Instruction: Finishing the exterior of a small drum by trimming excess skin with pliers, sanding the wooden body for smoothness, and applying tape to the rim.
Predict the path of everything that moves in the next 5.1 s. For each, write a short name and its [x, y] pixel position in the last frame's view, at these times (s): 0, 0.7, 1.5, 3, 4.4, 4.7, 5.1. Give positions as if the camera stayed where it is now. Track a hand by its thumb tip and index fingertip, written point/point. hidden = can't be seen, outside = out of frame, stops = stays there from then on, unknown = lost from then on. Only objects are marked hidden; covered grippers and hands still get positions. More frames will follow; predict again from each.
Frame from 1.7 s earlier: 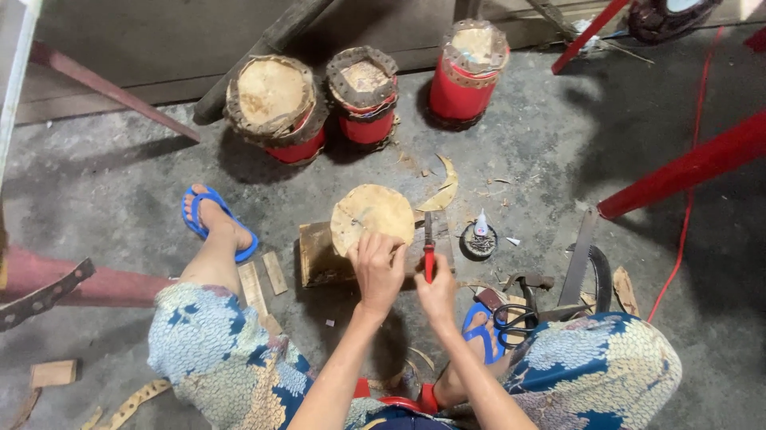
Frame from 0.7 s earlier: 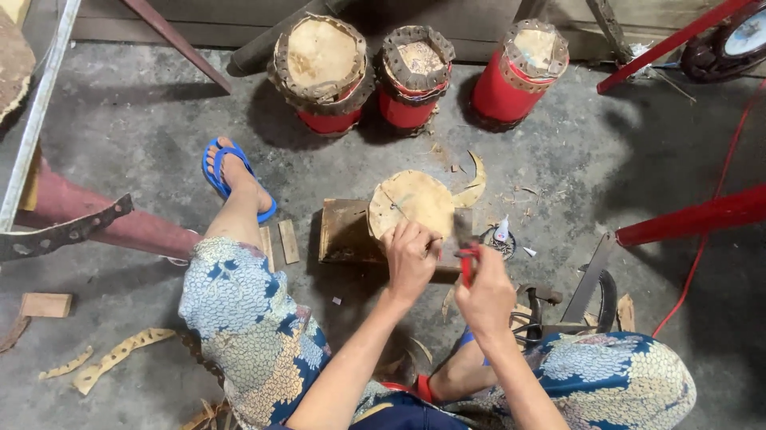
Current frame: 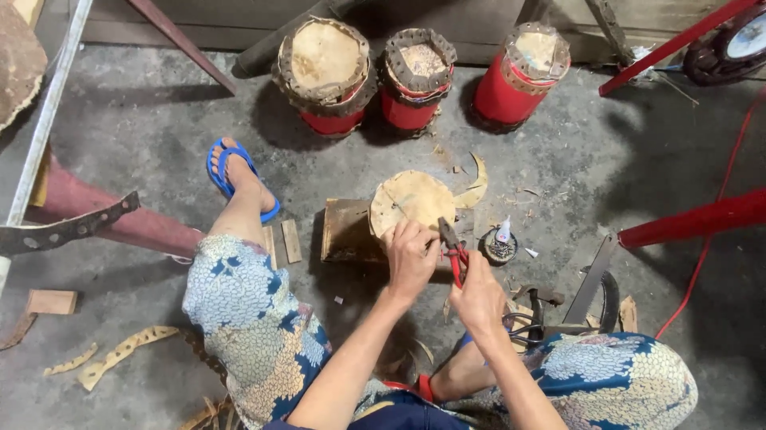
red-handled pliers: [454, 250] [483, 245] [462, 252] [483, 245] [504, 260] [483, 244] [490, 258]
right hand: [457, 280]/[463, 258] [476, 272]/[486, 244] [467, 275]/[471, 253] [482, 270]/[491, 244] [493, 267]/[505, 256] [480, 268]/[491, 247] [481, 271]/[492, 252]

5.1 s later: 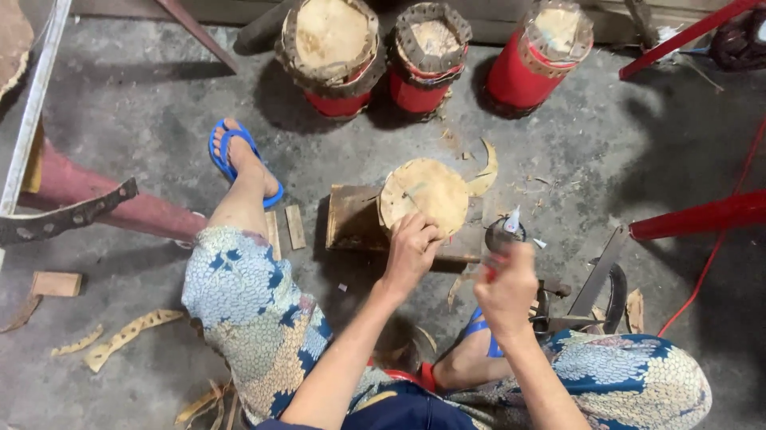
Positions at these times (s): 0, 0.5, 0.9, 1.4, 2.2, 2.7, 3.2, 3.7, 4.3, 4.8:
red-handled pliers: [497, 254] [476, 245] [487, 245] [478, 249] [463, 244] [482, 234] [471, 232] [473, 237] [476, 250] [476, 250]
left hand: [446, 241]/[442, 243] [445, 241]/[442, 245] [444, 240]/[441, 243] [445, 240]/[442, 242] [444, 239]/[442, 240] [421, 218]/[422, 215] [384, 202]/[377, 180] [376, 195]/[377, 174] [360, 198]/[369, 188] [349, 178]/[355, 181]
right hand: [487, 267]/[499, 248] [480, 264]/[485, 244] [490, 262]/[498, 241] [480, 260]/[487, 243] [477, 273]/[483, 254] [465, 252]/[486, 246] [457, 239]/[486, 234] [446, 191]/[455, 171] [471, 197]/[449, 194] [476, 180]/[453, 170]

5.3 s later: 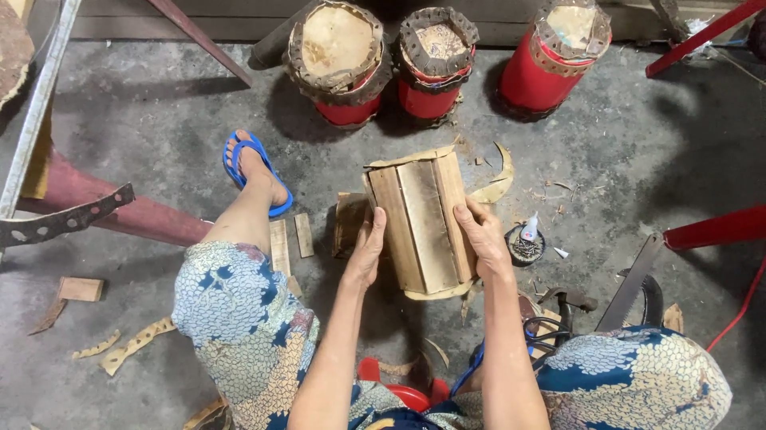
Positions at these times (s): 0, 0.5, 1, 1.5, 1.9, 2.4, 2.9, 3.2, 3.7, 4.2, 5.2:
small unpainted wooden drum with hide heads: [420, 225] [429, 230] [436, 208] [439, 228] [437, 231] [440, 227] [432, 221] [432, 219] [434, 216] [443, 215] [443, 215]
left hand: [381, 212]/[369, 209] [392, 207]/[384, 185] [387, 201]/[390, 170] [385, 206]/[399, 178] [389, 206]/[413, 191] [394, 199]/[411, 187] [404, 190]/[406, 177] [403, 189]/[410, 175] [396, 185]/[402, 169] [389, 193]/[379, 177] [219, 178]/[191, 146]
right hand: [457, 204]/[460, 195] [483, 208]/[456, 212] [494, 208]/[468, 198] [520, 209]/[492, 185] [486, 200]/[467, 183] [478, 200]/[480, 178] [472, 199]/[469, 178] [476, 199]/[470, 180] [481, 199]/[484, 175] [507, 203]/[504, 191] [525, 221]/[527, 212]

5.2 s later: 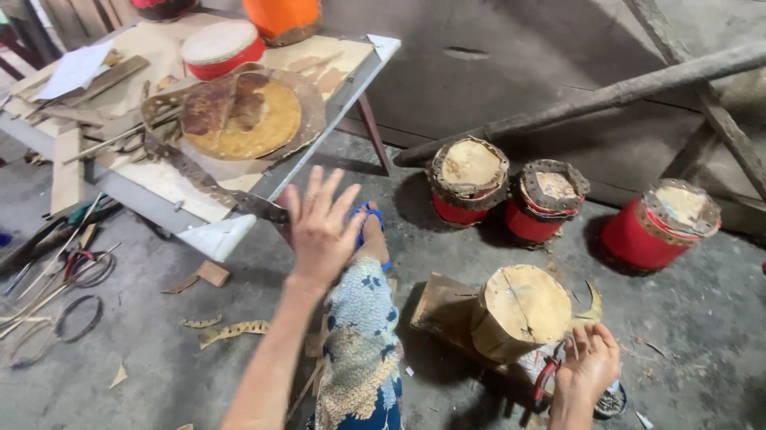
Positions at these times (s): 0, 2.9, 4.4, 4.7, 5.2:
left hand: [362, 213]/[357, 187] [426, 205]/[444, 178] [501, 274]/[509, 260] [501, 272]/[497, 249] [502, 275]/[510, 260]
right hand: [598, 335]/[602, 327] [596, 328]/[603, 318] [572, 306]/[573, 286] [569, 307]/[577, 290] [562, 310]/[565, 291]

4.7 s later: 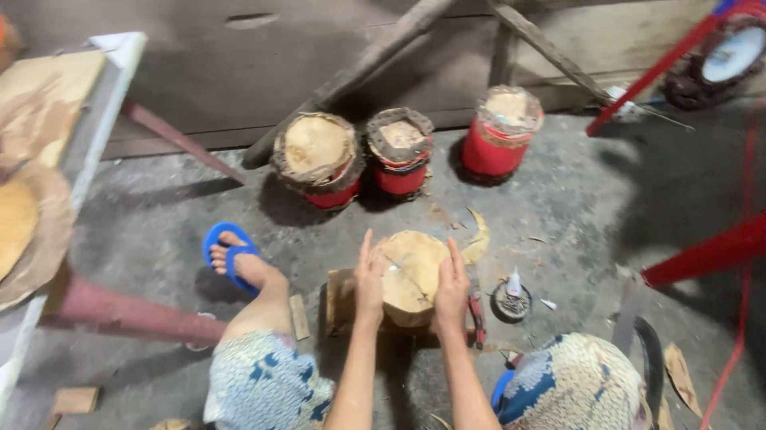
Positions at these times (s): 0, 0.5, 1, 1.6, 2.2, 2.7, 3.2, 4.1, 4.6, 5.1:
small unpainted wooden drum with hide heads: [410, 277] [413, 281] [413, 278] [413, 273] [391, 277] [393, 269] [393, 269] [391, 262] [389, 265] [384, 260]
small piece of sandpaper: [519, 355] [519, 355] [519, 355] [519, 355] [519, 355] [519, 355] [519, 355] [519, 355] [511, 350] [523, 300]
left hand: [381, 255]/[370, 232] [381, 259]/[384, 238] [378, 255]/[381, 235] [353, 259]/[367, 257] [340, 271]/[346, 262] [242, 309]/[251, 301] [283, 324]/[269, 325] [377, 269]/[355, 244] [373, 266]/[351, 243] [369, 260]/[345, 242]
right hand: [449, 260]/[451, 241] [446, 265]/[443, 245] [443, 263]/[448, 241] [460, 262]/[447, 256] [436, 259]/[425, 263] [539, 284]/[531, 280] [544, 273]/[541, 268] [689, 339]/[683, 327] [508, 361]/[520, 351] [523, 293]/[530, 294]

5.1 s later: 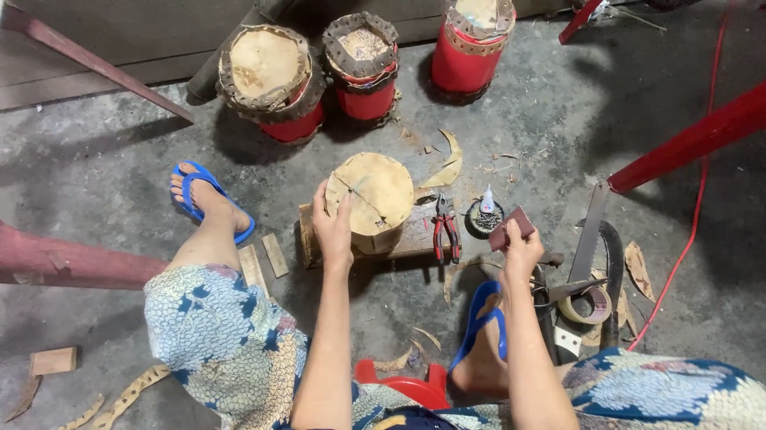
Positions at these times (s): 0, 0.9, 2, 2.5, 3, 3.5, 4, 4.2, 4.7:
small unpainted wooden drum with hide heads: [370, 201] [353, 210] [363, 216] [358, 219] [366, 215] [371, 219] stops
small piece of sandpaper: [511, 229] [407, 218] [421, 197] [401, 198] [385, 209] [388, 208] [413, 205] [391, 205] [412, 206]
left hand: [353, 196]/[327, 180] [312, 199]/[306, 187] [333, 208]/[331, 198] [317, 214]/[310, 194] [332, 192]/[314, 172] [349, 192]/[333, 168] [343, 195]/[327, 171] stops
right hand: [511, 223]/[518, 224] [403, 225]/[407, 217] [419, 210]/[413, 194] [397, 222]/[391, 204] [377, 237]/[373, 217] [386, 229]/[380, 209] [414, 225]/[409, 209] [388, 228]/[382, 210] [408, 223]/[401, 208]

